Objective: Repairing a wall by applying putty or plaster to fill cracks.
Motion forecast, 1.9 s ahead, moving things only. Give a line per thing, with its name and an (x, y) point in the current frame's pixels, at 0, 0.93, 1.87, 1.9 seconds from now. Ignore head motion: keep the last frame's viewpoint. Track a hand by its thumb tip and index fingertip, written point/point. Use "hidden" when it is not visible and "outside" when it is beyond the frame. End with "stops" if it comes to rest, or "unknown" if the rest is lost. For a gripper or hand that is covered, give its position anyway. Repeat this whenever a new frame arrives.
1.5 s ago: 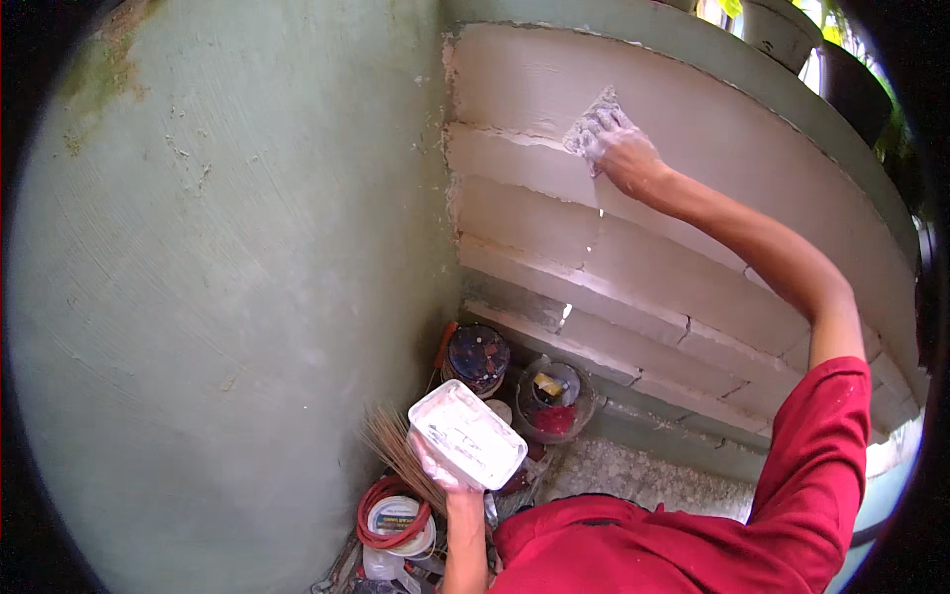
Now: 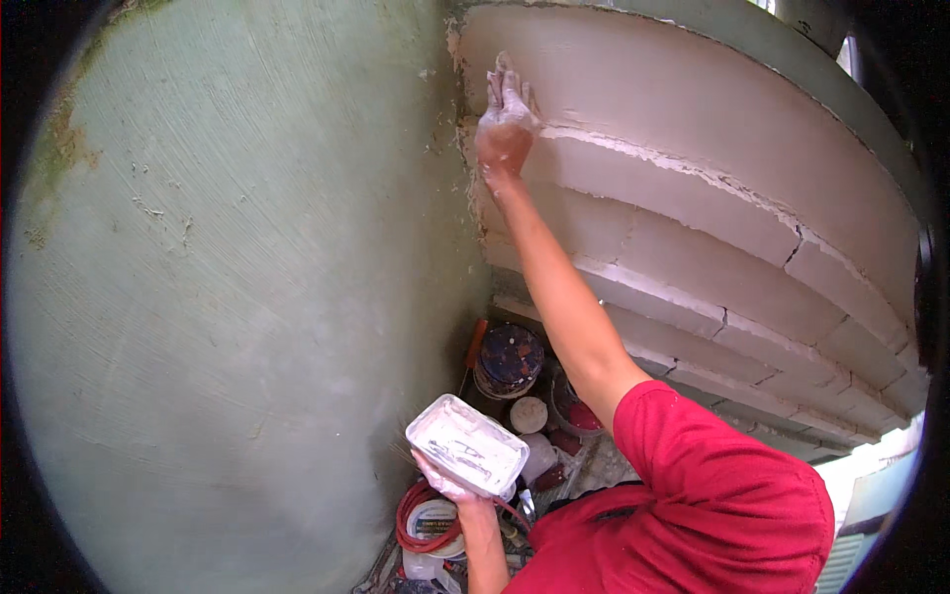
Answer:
putty-covered scraper blade: (508, 82) (520, 71) (590, 56) (592, 55)
right hand: (493, 81)/(513, 68) (525, 69)/(526, 59) (560, 78)/(566, 55) (567, 75)/(574, 53)

